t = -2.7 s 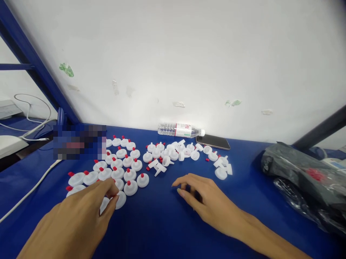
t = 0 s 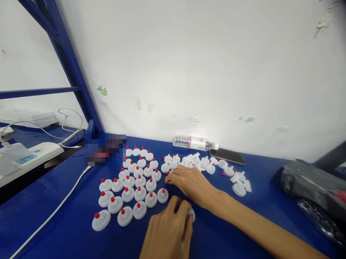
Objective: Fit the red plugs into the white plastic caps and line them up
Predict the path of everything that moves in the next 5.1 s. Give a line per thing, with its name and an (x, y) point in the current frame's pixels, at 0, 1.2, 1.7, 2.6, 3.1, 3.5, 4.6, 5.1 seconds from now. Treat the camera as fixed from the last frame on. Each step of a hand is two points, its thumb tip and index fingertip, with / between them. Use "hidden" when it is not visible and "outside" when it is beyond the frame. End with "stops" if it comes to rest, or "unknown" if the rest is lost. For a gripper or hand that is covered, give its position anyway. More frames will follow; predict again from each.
white plastic cap: (191, 215) (194, 217) (193, 218) (194, 214) (196, 218) (168, 208) hidden (163, 207)
white plastic cap: (236, 178) (236, 178) (236, 178) (236, 178) (236, 178) (236, 178) (229, 178) (200, 208)
small red plug: (167, 174) hidden hidden (198, 207) hidden hidden hidden (163, 203)
left hand: (183, 214)/(191, 215) (189, 218)/(195, 199) (188, 217)/(195, 200) (184, 215)/(192, 189) (190, 216)/(198, 213) (161, 206)/(167, 206) unknown
right hand: (173, 181)/(167, 184) (198, 212)/(195, 214) (197, 214)/(194, 216) (195, 214)/(190, 193) (197, 231)/(190, 179) (235, 160)/(234, 169) (224, 171)/(233, 177) (199, 211)/(198, 205)

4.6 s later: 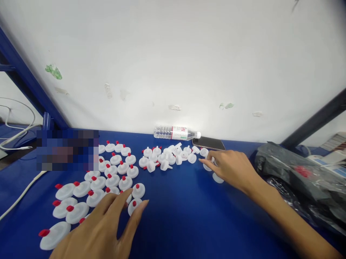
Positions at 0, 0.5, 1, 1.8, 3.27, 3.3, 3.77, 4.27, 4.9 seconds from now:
white plastic cap: (209, 165) (178, 201) (176, 211) (174, 210) hidden hidden (170, 218) hidden hidden
right hand: (203, 160)/(212, 165) (177, 204)/(176, 198) (179, 241)/(178, 207) (207, 161)/(206, 165) (170, 212)/(167, 213) (170, 213)/(167, 214) (178, 209)/(169, 196) (177, 206)/(173, 205) (219, 143)/(227, 160)

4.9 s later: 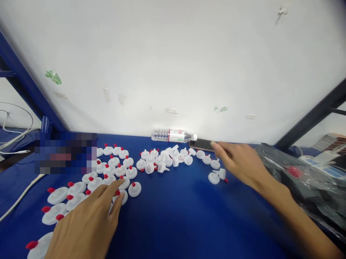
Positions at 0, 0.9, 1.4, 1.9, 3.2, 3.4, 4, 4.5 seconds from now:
white plastic cap: (222, 173) (202, 196) (187, 207) (173, 216) (176, 216) (177, 217) (175, 217) (158, 211)
small red plug: (226, 181) (226, 181) (226, 181) hidden (175, 209) (181, 212) hidden hidden
right hand: (213, 145)/(222, 161) (206, 203)/(202, 195) (222, 158)/(240, 173) (228, 174)/(231, 183) (183, 215)/(176, 222) (181, 213)/(181, 222) (178, 227)/(172, 213) (178, 216)/(176, 210)

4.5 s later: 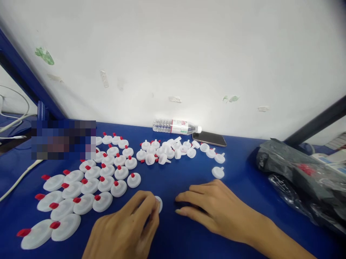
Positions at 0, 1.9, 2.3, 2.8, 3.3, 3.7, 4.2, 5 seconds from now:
white plastic cap: (157, 204) (131, 197) stops
white plastic cap: (218, 172) (218, 172) (218, 172) (218, 172) (218, 172) (188, 187) (184, 198) (179, 210)
small red plug: hidden hidden hidden hidden (192, 180) (189, 185) (187, 194) (185, 206)
left hand: (149, 206)/(155, 208) (166, 212)/(177, 208) (164, 212)/(175, 209) (164, 214)/(175, 208) (165, 215)/(176, 208) (165, 216)/(176, 208) (170, 214)/(176, 191) (171, 219)/(178, 200)
right hand: (178, 210)/(176, 203) (220, 154)/(219, 156) (220, 148)/(213, 145) (196, 171)/(186, 170) (191, 182)/(190, 184) (191, 184)/(185, 187) (182, 199)/(181, 199) (177, 215)/(178, 214)

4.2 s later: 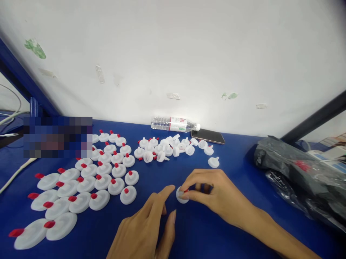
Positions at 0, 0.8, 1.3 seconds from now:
white plastic cap: (182, 195) (177, 207) (176, 210)
small red plug: (185, 191) (183, 203) (182, 205)
left hand: (168, 211)/(174, 188) (169, 216)/(176, 197) (170, 218)/(175, 198)
right hand: (180, 196)/(179, 196) (175, 212)/(176, 211) (175, 215)/(173, 212)

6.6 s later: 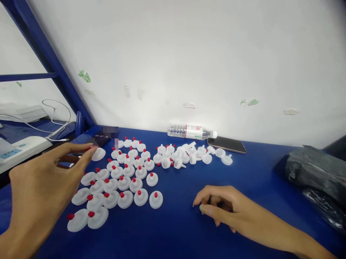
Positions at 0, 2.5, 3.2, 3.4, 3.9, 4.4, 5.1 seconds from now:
white plastic cap: (98, 153) (101, 163) hidden hidden hidden hidden hidden
white plastic cap: (227, 160) (227, 160) (227, 160) (227, 160) (208, 200) stops
right hand: (199, 207)/(194, 210) (226, 155)/(220, 147) (225, 153)/(223, 152) (224, 153)/(225, 156) (227, 157)/(230, 161) (230, 163)/(234, 168) (203, 190)/(204, 191)

